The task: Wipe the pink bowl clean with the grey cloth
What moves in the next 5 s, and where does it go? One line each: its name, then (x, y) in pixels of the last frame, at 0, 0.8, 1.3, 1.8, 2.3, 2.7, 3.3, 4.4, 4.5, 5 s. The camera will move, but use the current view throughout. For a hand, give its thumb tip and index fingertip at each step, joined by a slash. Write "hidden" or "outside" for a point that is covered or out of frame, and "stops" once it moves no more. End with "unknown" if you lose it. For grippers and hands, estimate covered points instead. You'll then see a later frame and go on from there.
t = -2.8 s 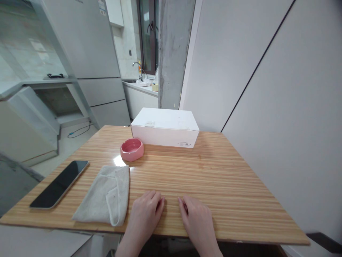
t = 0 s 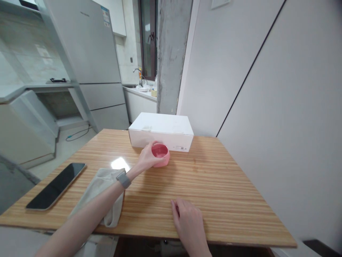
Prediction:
pink bowl: (160, 154) (163, 156) (161, 156) (161, 156) (161, 156) (163, 156) (167, 160) (160, 170) (161, 171) (156, 174)
grey cloth: (107, 196) (107, 196) (107, 196) (123, 192) (183, 211) (192, 211) (189, 160) (166, 156) (167, 157) (167, 167)
left hand: (165, 158)/(159, 142) (166, 164)/(160, 143) (105, 237)/(115, 208) (129, 212)/(137, 197) (195, 254)/(205, 236) (168, 167)/(163, 147) (172, 169)/(162, 148) (160, 154)/(166, 156) (161, 155)/(164, 156) (158, 151)/(165, 161)
right hand: (175, 201)/(175, 212) (175, 201)/(176, 212) (174, 201)/(176, 212) (177, 204)/(166, 208) (189, 200)/(181, 203) (196, 195)/(191, 197) (194, 154)/(192, 153) (167, 175)/(159, 165) (166, 172)/(158, 165) (164, 186)/(159, 174)

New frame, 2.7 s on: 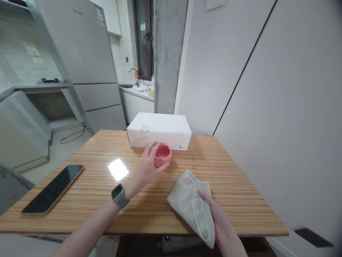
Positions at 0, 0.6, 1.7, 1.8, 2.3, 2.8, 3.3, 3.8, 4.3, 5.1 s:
pink bowl: (162, 155) (166, 159) (160, 169) (160, 170) (156, 173) (158, 173) (164, 167) (156, 177) (159, 172) (170, 164)
grey cloth: (192, 205) (188, 158) (167, 152) (167, 152) (168, 161) (166, 160) (172, 159) (167, 169) (168, 166) (176, 157)
left hand: (167, 165)/(162, 146) (171, 168)/(161, 147) (160, 153)/(165, 155) (161, 154)/(163, 155) (157, 150)/(165, 160) (160, 158)/(165, 166) (160, 157)/(166, 159) (162, 158)/(168, 164) (160, 155)/(169, 162) (164, 162)/(169, 158)
right hand: (195, 191)/(191, 194) (192, 152)/(190, 151) (166, 173)/(159, 163) (166, 170)/(158, 163) (165, 184)/(159, 173) (167, 183)/(161, 173) (170, 180)/(165, 168) (165, 184)/(160, 179) (167, 184)/(162, 176) (176, 175)/(170, 162)

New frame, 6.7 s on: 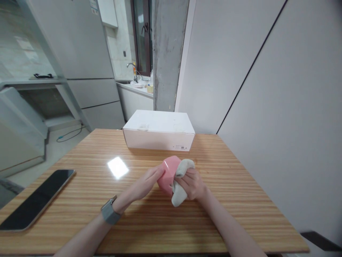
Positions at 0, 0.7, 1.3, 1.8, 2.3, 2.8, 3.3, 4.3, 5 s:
pink bowl: (168, 175) (160, 186) (173, 170) (163, 182) (168, 172) (163, 177) (157, 164) (165, 169) (170, 180)
grey cloth: (181, 183) (174, 197) (186, 176) (177, 189) (181, 179) (176, 182) (176, 168) (178, 165) (177, 164)
left hand: (165, 167)/(174, 172) (161, 162)/(167, 171) (170, 175)/(176, 166) (164, 165)/(173, 172) (164, 166)/(170, 165) (164, 164)/(170, 154) (151, 152)/(155, 148) (158, 154)/(165, 154) (162, 161)/(169, 166)
right hand: (177, 187)/(170, 180) (171, 196)/(166, 192) (181, 185)/(174, 173) (174, 192)/(167, 188) (177, 186)/(170, 175) (172, 189)/(166, 181) (178, 162)/(170, 163) (178, 159)/(172, 157) (180, 159)/(176, 161)

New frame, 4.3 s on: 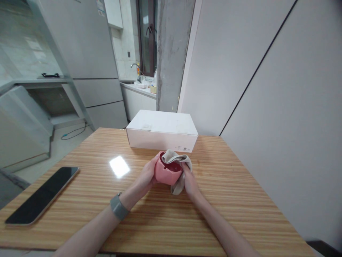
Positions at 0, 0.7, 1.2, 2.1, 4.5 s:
pink bowl: (168, 170) (172, 181) (172, 169) hidden (162, 163)
grey cloth: (181, 166) (180, 165) (181, 163) (182, 164) (174, 164)
left hand: (161, 155)/(167, 155) (165, 162)/(172, 167) (162, 158)/(168, 158) unknown
right hand: (181, 160)/(175, 158) (183, 161)/(178, 162) (185, 161)/(180, 157) (186, 164)/(180, 159) (178, 173)/(171, 161)

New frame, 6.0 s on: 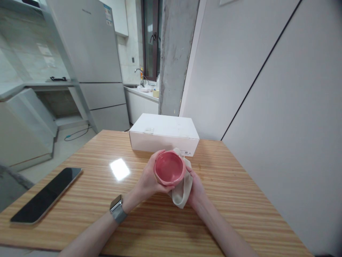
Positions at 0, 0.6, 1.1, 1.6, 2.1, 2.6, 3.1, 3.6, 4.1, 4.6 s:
pink bowl: (169, 168) (162, 163) (176, 169) (217, 167) (225, 166) (224, 165) (219, 166) stops
grey cloth: (183, 186) (185, 187) (247, 218) (249, 216) stops
left hand: (176, 186)/(166, 151) (167, 172)/(154, 149) (178, 173)/(168, 155) (225, 180)/(215, 154) (234, 178)/(225, 156) (233, 179)/(219, 152) (174, 193)/(176, 183) (158, 204)/(155, 214) (158, 207)/(157, 216) (158, 207)/(157, 217)
right hand: (182, 163)/(174, 164) (193, 170)/(183, 175) (247, 191)/(243, 186) (249, 204)/(240, 192) (250, 201)/(241, 191) (252, 199)/(245, 188) (221, 208)/(217, 197) (176, 210)/(176, 220) stops

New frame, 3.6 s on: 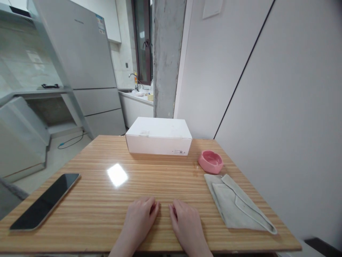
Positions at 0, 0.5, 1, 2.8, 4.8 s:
right hand: (173, 205)/(173, 214) (173, 206)/(173, 216) (172, 205)/(173, 214) (173, 206)/(173, 215) (190, 204)/(189, 211)

